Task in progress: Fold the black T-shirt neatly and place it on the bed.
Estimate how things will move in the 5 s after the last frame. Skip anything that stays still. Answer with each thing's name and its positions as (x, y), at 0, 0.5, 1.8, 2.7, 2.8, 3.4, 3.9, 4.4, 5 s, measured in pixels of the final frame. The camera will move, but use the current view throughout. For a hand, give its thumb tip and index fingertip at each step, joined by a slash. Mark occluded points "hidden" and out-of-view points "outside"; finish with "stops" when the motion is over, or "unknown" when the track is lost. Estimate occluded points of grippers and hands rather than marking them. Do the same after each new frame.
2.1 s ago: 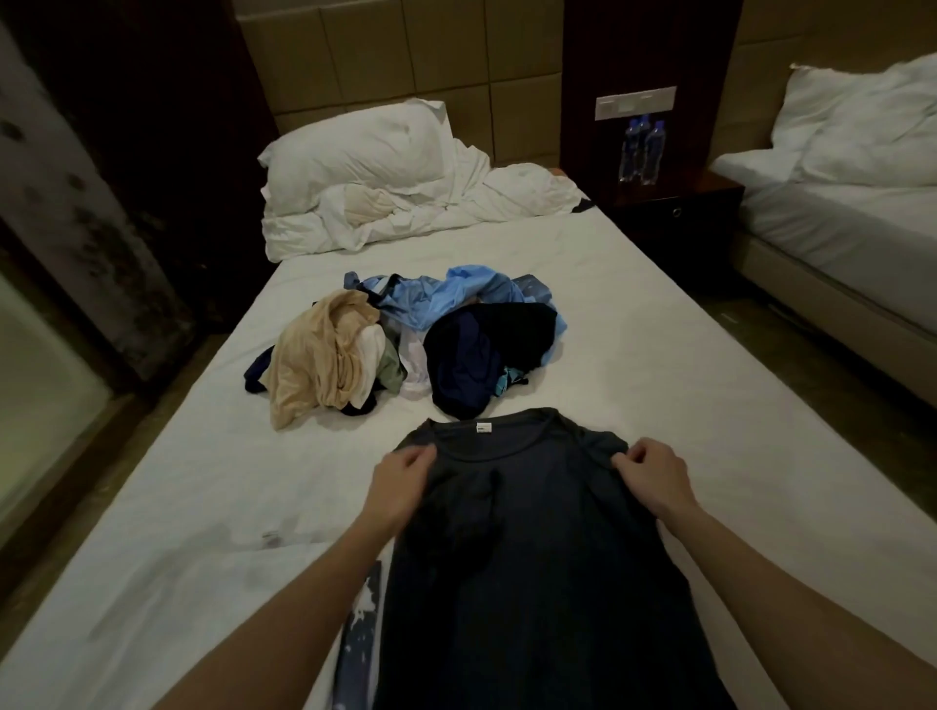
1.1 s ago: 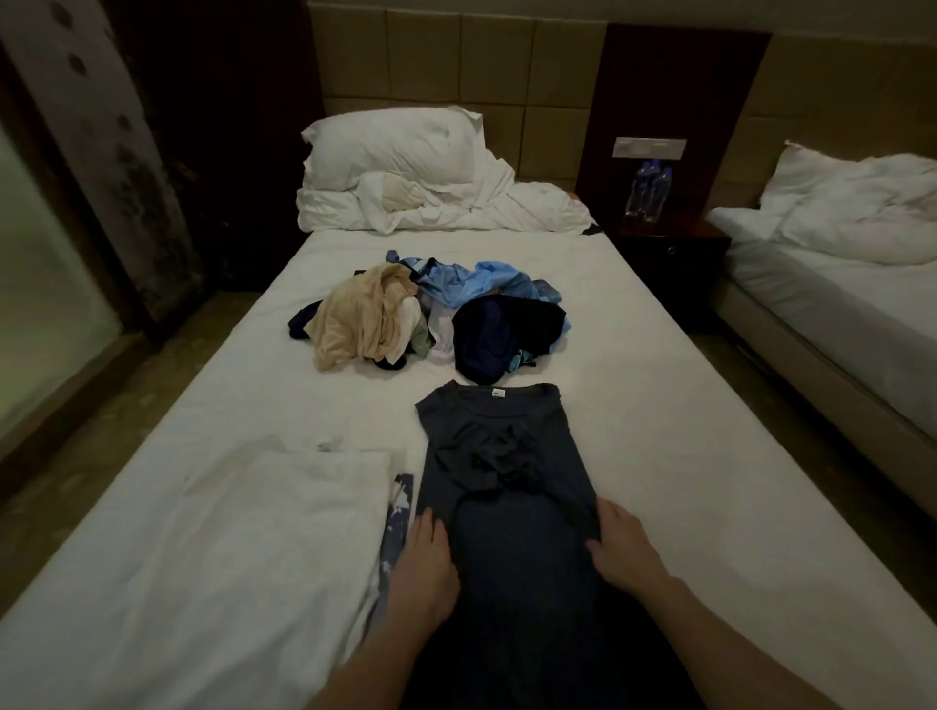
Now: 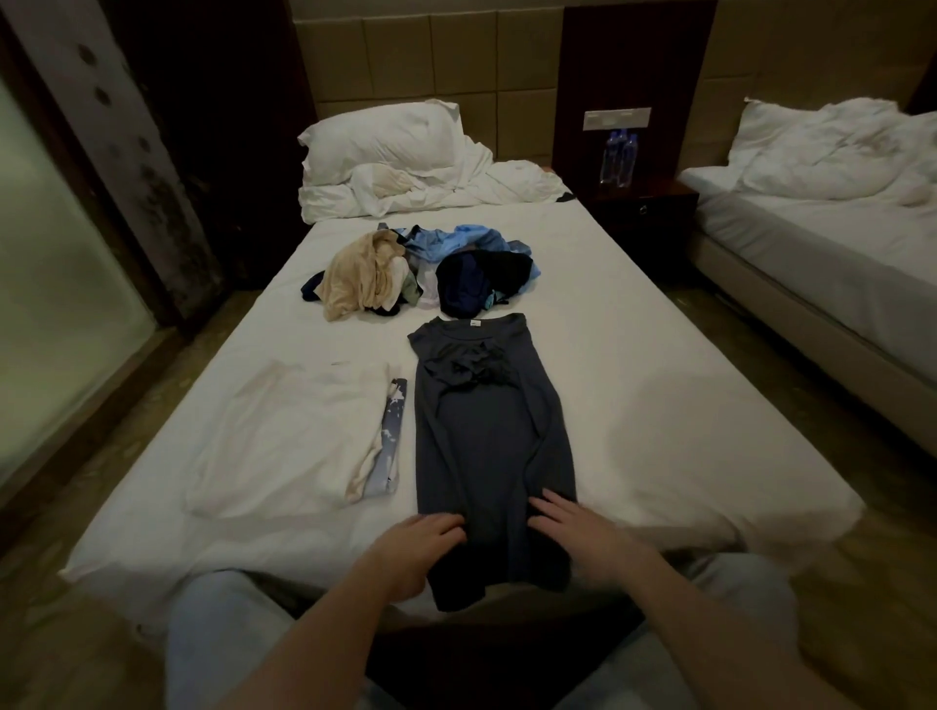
black T-shirt: (490, 447) (495, 446) (493, 421) (489, 402) (482, 384) (421, 390) (330, 439) (376, 498) (372, 467)
left hand: (422, 566)/(463, 529) (432, 551)/(464, 520) (414, 313)/(419, 311) (402, 292)/(410, 292) (388, 286)/(399, 287) (267, 284)/(260, 279) (164, 314)/(161, 310) (322, 395)/(326, 376) (343, 351)/(336, 333)
right hand: (567, 548)/(528, 511) (556, 512)/(538, 508) (520, 293)/(515, 291) (495, 276)/(498, 285) (497, 263)/(498, 274) (461, 281)/(449, 265) (339, 323)/(333, 310) (329, 393)/(344, 370) (370, 339)/(379, 318)

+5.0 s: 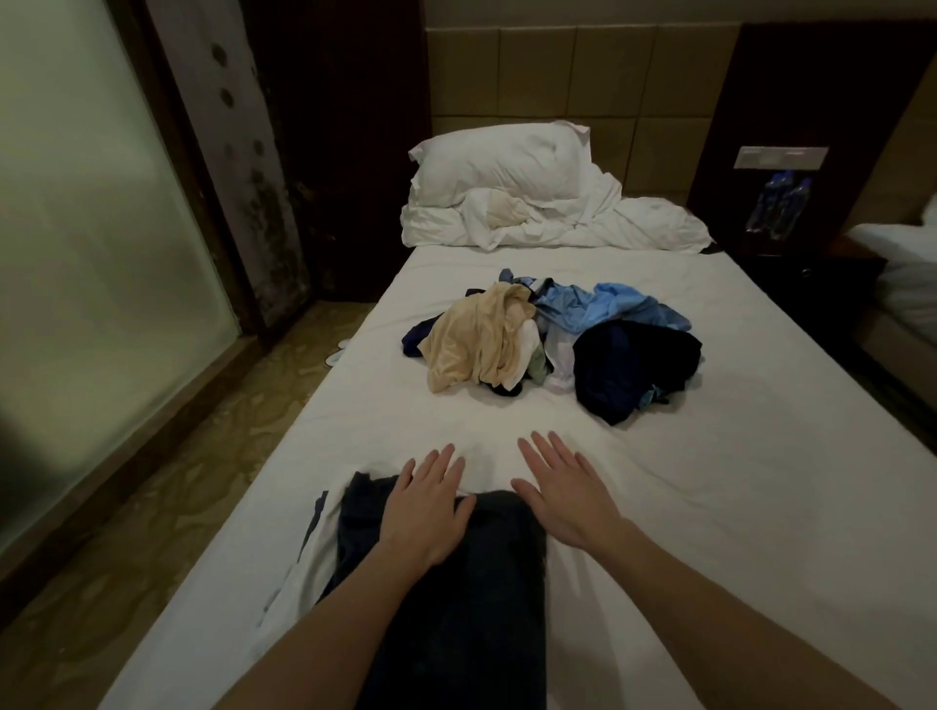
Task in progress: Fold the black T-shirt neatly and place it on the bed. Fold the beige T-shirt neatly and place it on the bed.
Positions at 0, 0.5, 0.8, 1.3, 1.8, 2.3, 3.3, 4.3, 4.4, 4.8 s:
beige T-shirt: (477, 337) (477, 337) (477, 337) (473, 335) (479, 339) (565, 494) outside (722, 672) (730, 683) (675, 621)
left hand: (473, 487)/(461, 449) (473, 415)/(462, 390) (464, 414)/(454, 395) (451, 432)/(441, 405) (471, 424)/(458, 391) (543, 495)/(539, 472) (678, 623)/(656, 608) (762, 581)/(776, 526) (756, 579)/(775, 561) (678, 511)/(671, 523)
right hand: (513, 475)/(522, 435) (502, 397)/(498, 358) (506, 377)/(497, 365) (484, 401)/(480, 376) (504, 376)/(505, 366) (597, 452)/(623, 496) (849, 661)/(816, 632) (831, 517)/(832, 533) (830, 525)/(848, 542) (778, 576)/(732, 535)

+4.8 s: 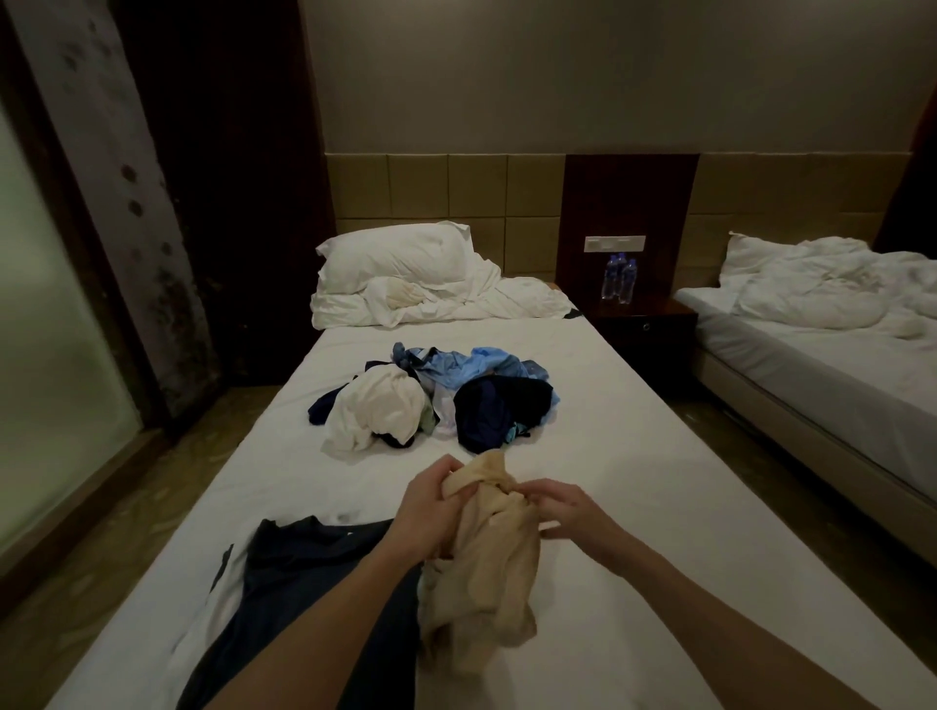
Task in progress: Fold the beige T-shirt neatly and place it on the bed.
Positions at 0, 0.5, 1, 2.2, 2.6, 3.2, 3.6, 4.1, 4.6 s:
beige T-shirt: (480, 559) (481, 547) (497, 544) (485, 615) (463, 629) (476, 575) (523, 546) (559, 554) (582, 523)
left hand: (473, 484)/(467, 491) (398, 455)/(396, 474) (478, 525)/(467, 535) (424, 477)/(444, 488) (470, 504)/(468, 516) (401, 476)/(390, 497) (401, 411)/(384, 439) (307, 263)/(305, 328) (418, 267)/(371, 310)
right hand: (533, 513)/(510, 496) (514, 501)/(514, 503) (518, 409)/(497, 415) (489, 572)/(495, 533) (487, 515)/(493, 522) (543, 508)/(541, 466) (638, 382)/(631, 382) (845, 207)/(856, 226) (786, 206)/(760, 250)

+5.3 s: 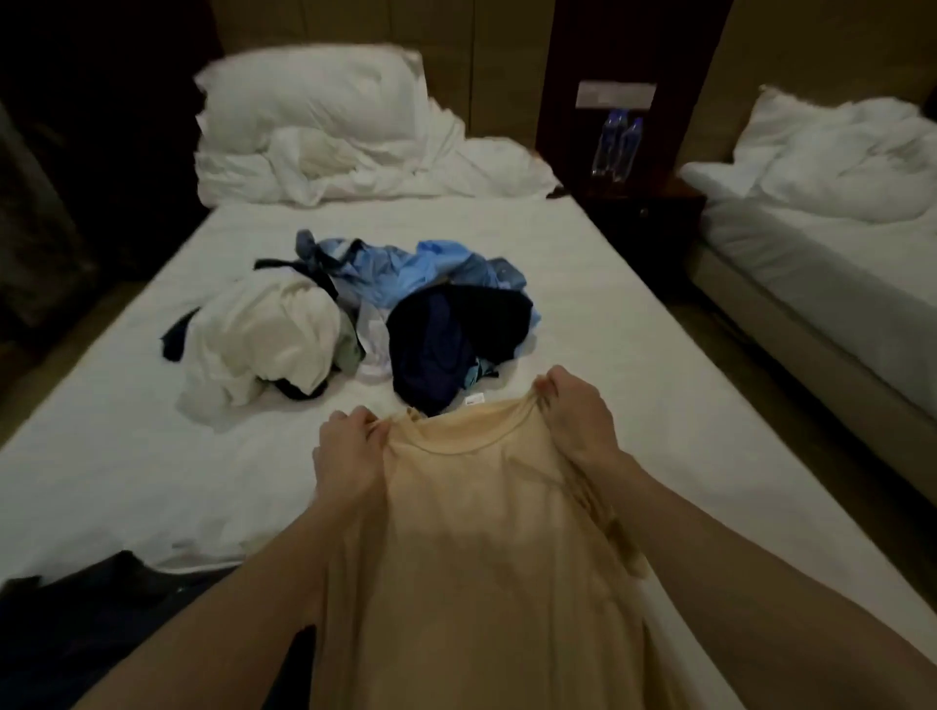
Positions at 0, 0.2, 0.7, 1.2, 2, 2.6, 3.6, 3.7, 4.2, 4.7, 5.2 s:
beige T-shirt: (483, 578) (482, 607) (475, 607) (486, 601) (483, 617) (486, 625) (472, 571) (473, 571) (463, 536) (470, 528) (476, 562)
left hand: (380, 420)/(374, 430) (390, 441)/(382, 447) (307, 505)/(289, 518) (414, 435)/(384, 442) (430, 618)/(415, 550) outside outside outside outside (354, 463)/(355, 496) (378, 443)/(378, 465)
right hand: (546, 379)/(551, 399) (529, 409)/(537, 425) (602, 459)/(610, 474) (628, 454)/(627, 480) (456, 565)/(462, 509) outside outside outside outside (549, 440)/(546, 473) (515, 436)/(531, 422)

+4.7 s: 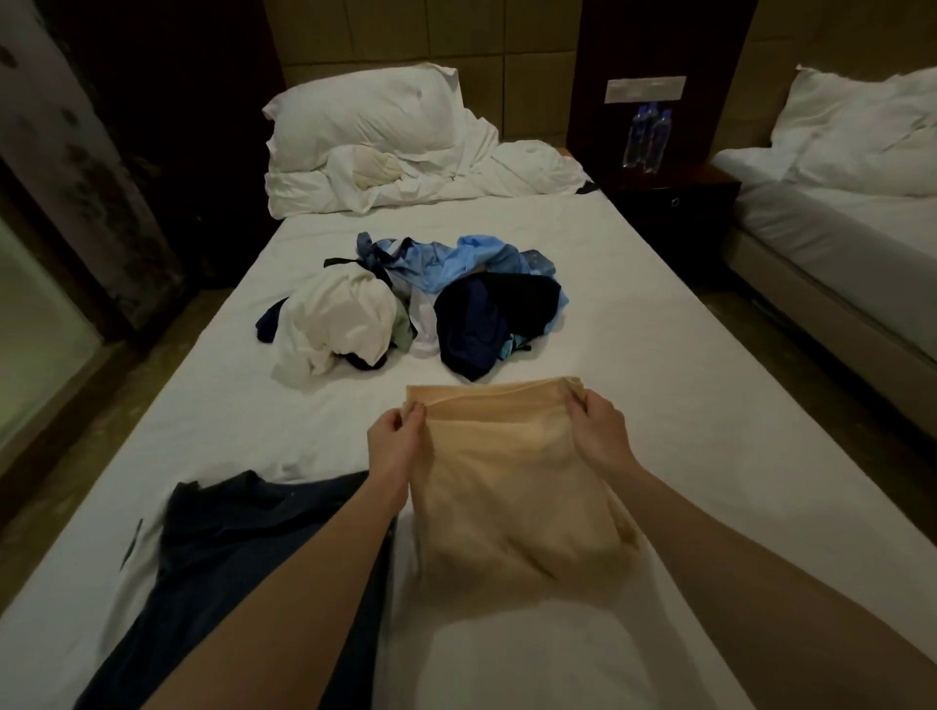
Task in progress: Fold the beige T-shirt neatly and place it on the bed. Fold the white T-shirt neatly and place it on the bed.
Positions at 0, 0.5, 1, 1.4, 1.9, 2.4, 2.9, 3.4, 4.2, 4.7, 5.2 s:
beige T-shirt: (509, 490) (514, 514) (504, 459) (468, 522) (216, 631) (299, 603) (322, 622) (319, 565) stops
white T-shirt: (334, 319) (334, 319) (334, 319) (334, 319) (334, 319) (334, 319) (334, 319) (334, 319) (331, 319) (296, 329) (334, 535)
left hand: (416, 404)/(418, 428) (431, 400)/(432, 418) (376, 386)/(381, 383) (187, 495)/(221, 589) outside (115, 471)/(119, 465) (219, 606)/(243, 536) (267, 476)/(266, 432) (329, 398)/(319, 372) (312, 354)/(310, 359) (291, 384)/(315, 417)
right hand: (568, 386)/(567, 414) (544, 394)/(558, 385) (590, 377)/(580, 379) (604, 473)/(586, 468) (197, 641)/(190, 657) (321, 470)/(350, 445) (287, 581)/(323, 509) (362, 441)/(388, 396) (382, 352)/(372, 344) (313, 311)/(323, 333) (281, 510)/(314, 430)

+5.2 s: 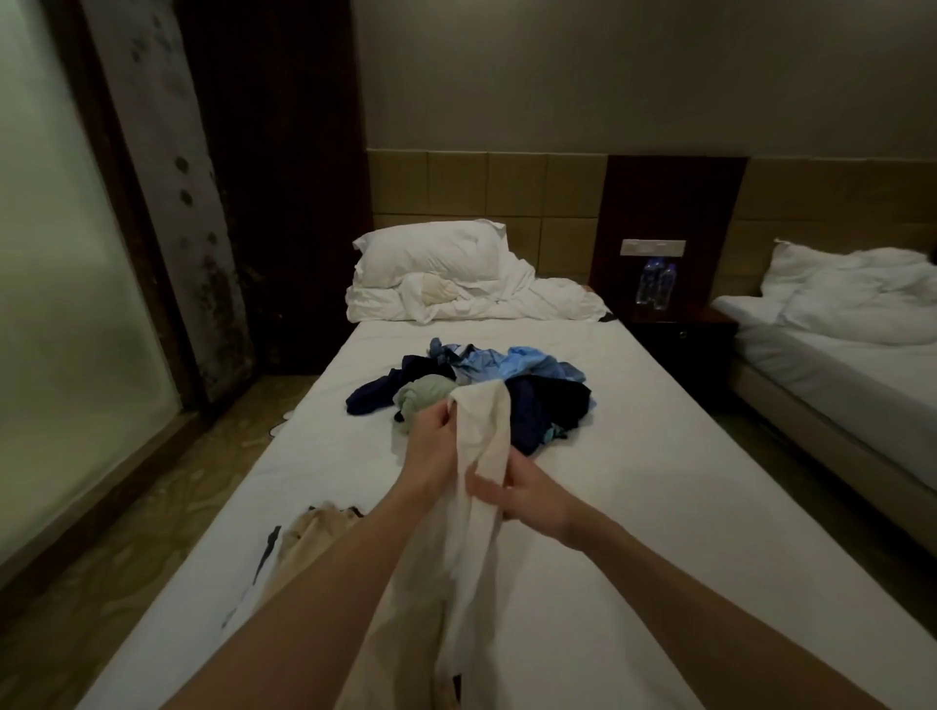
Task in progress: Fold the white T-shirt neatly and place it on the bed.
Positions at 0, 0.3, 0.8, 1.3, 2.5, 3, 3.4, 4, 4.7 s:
white T-shirt: (471, 505) (530, 565) (574, 595) (580, 598) (526, 551) (520, 556) (554, 542) (539, 595) (594, 554)
left hand: (462, 410)/(472, 429) (464, 435)/(476, 442) (559, 474)/(562, 483) (436, 491)/(445, 460) (468, 482)/(461, 465) (510, 434)/(512, 451) (502, 581)/(476, 529) (574, 468)/(562, 471) (530, 525)/(523, 524)
right hand: (464, 470)/(466, 439) (565, 476)/(566, 480) (565, 413)/(545, 440) (619, 409)/(641, 444) (582, 420)/(595, 460) (540, 484)/(533, 431) (593, 424)/(575, 419) (527, 531)/(554, 447) (651, 417)/(634, 414)

